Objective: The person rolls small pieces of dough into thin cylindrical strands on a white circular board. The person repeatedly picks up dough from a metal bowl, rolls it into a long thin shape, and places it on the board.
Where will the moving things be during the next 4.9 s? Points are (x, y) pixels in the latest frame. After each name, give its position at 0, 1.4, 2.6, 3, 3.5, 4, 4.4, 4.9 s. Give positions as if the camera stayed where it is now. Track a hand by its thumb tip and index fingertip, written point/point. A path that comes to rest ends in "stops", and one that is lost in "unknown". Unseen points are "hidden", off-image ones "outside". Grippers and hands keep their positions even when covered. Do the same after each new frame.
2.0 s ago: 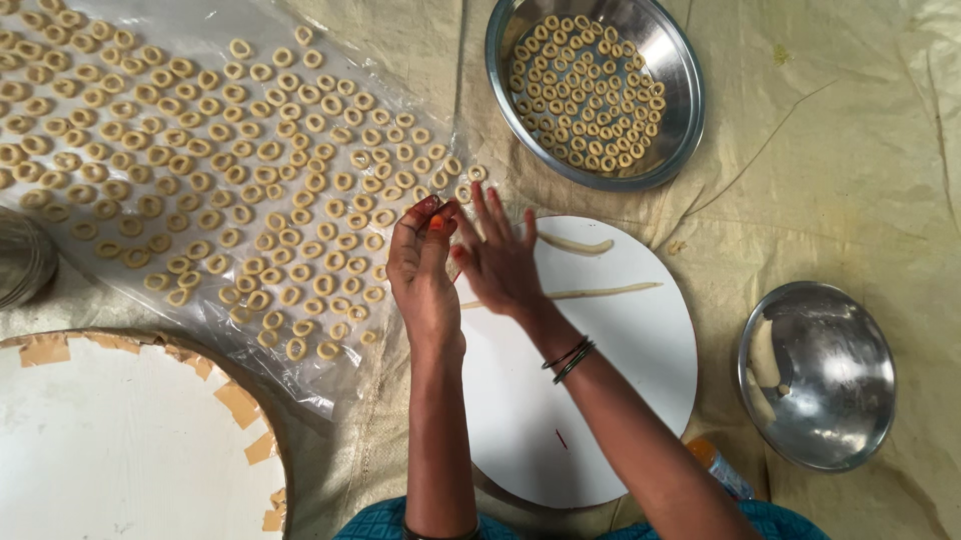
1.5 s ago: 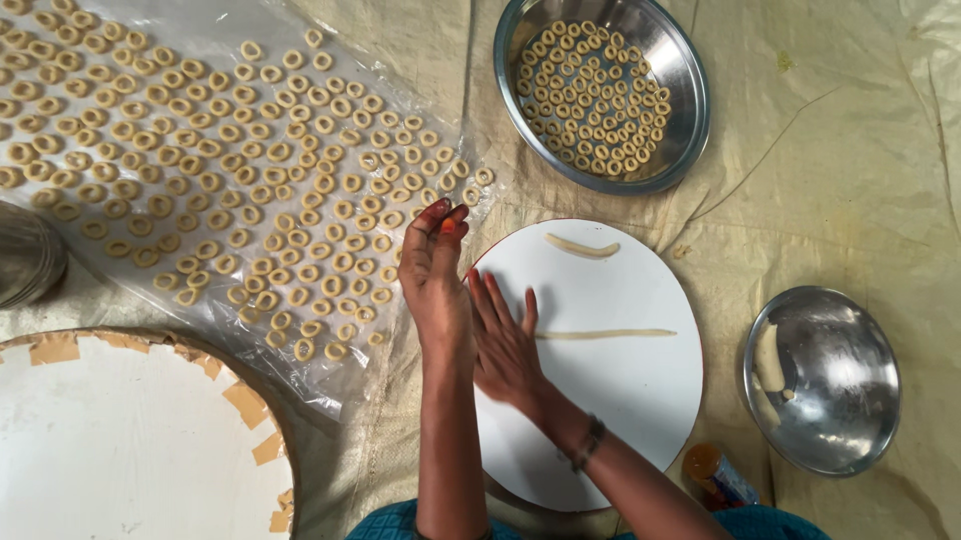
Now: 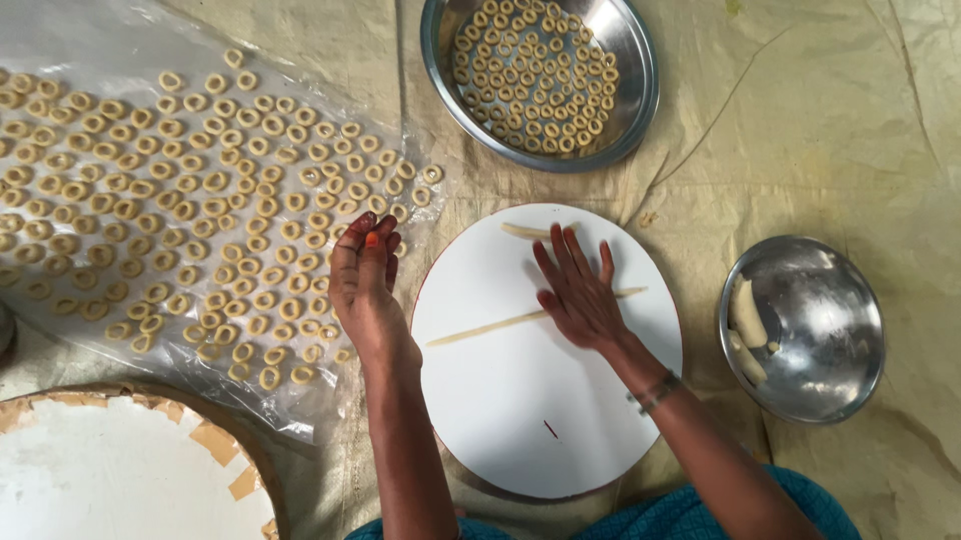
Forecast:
long thin dough strand: (536, 315) (545, 303) (537, 297) (550, 291) (551, 289) (532, 285) (529, 271) (528, 273)
left hand: (371, 238)/(374, 219) (488, 301)/(470, 276) (475, 319)/(474, 315) (508, 319)/(499, 308) (513, 316)/(459, 267) (546, 350)/(484, 307) (521, 290)/(460, 251) (506, 294)/(449, 253)
right hand: (538, 293)/(539, 243) (600, 298)/(606, 276) (599, 290)/(590, 283) (609, 279)/(601, 272) (612, 271)/(608, 256) (601, 260)/(595, 245) (606, 261)/(598, 246) (608, 255)/(601, 239)

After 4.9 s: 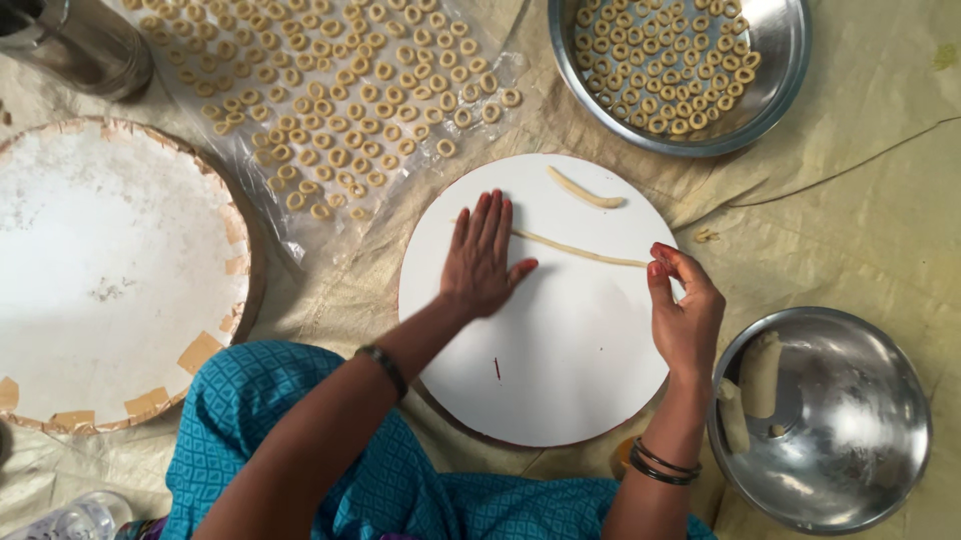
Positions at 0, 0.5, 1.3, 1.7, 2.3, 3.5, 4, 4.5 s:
long thin dough strand: (563, 247) (560, 262) (563, 255) (563, 248) (554, 276) (560, 257) (558, 294) (564, 255)
left hand: (537, 259)/(505, 200) (517, 308)/(488, 244) (525, 300)/(506, 236) (552, 254)/(521, 190) (528, 317)/(506, 249) (566, 260)/(543, 197) (560, 350)/(543, 283) (600, 288)/(585, 223)
right hand: (651, 265)/(658, 250) (658, 264)/(663, 248) (657, 264)/(661, 246) (657, 265)/(660, 247) (664, 261)/(668, 243) (681, 271)/(687, 255) (700, 271)/(708, 251) (731, 277)/(738, 258)

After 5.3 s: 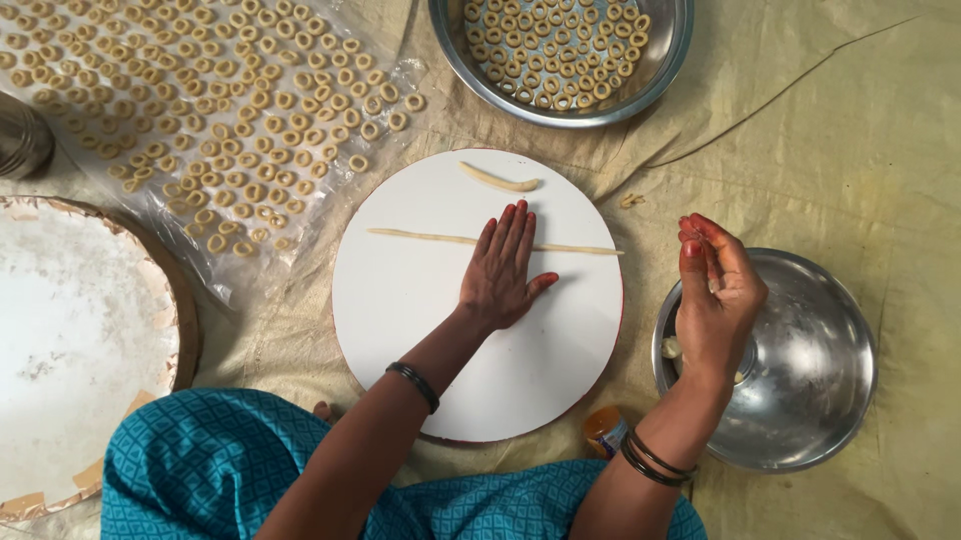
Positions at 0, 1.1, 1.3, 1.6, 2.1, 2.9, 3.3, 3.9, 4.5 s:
long thin dough strand: (495, 243) (502, 262) (496, 282) (503, 249) (496, 286) (494, 289) (497, 270) (488, 291) (490, 285)
left hand: (555, 275)/(528, 213) (560, 319)/(535, 255) (562, 357)/(540, 290) (587, 285)/(561, 222) (571, 366)/(548, 298) (590, 373)/(565, 300) (634, 330)/(615, 258) (629, 364)/(604, 293) (621, 376)/(608, 305)
right hand: (687, 238)/(692, 220) (691, 238)/(697, 219) (688, 239)/(694, 220) (690, 242)/(694, 223) (695, 243)/(698, 224) (702, 247)/(706, 227) stops

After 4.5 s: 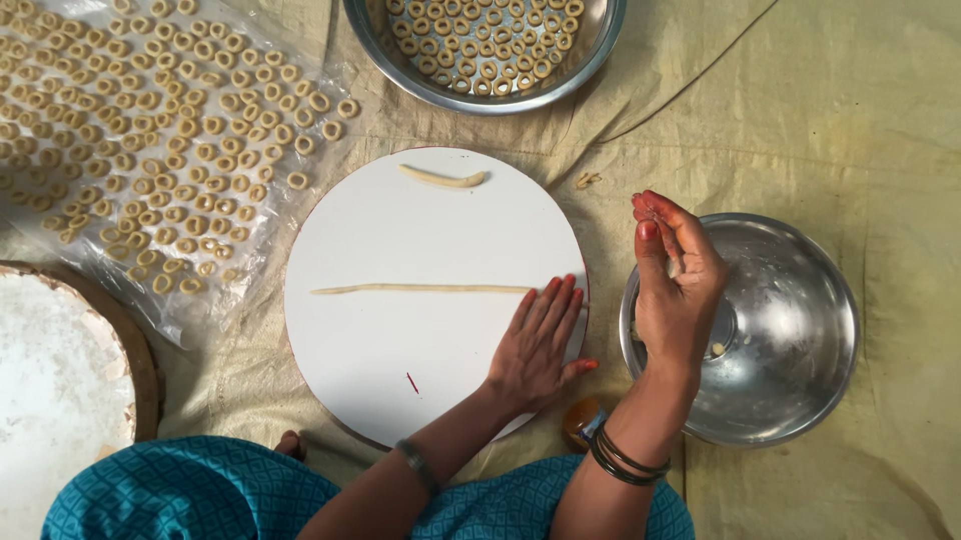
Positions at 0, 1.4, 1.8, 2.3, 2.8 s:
long thin dough strand: (449, 288) (461, 252) (460, 292) (463, 250) (458, 299)
left hand: (596, 362)/(573, 290) (522, 263)/(486, 194) (503, 352)/(468, 282) (491, 260)/(452, 195) (461, 353)/(417, 287)
right hand: (641, 222)/(646, 203) (625, 224)/(632, 202) (624, 219)/(626, 199) (619, 222)/(624, 201) (615, 222)/(621, 200)

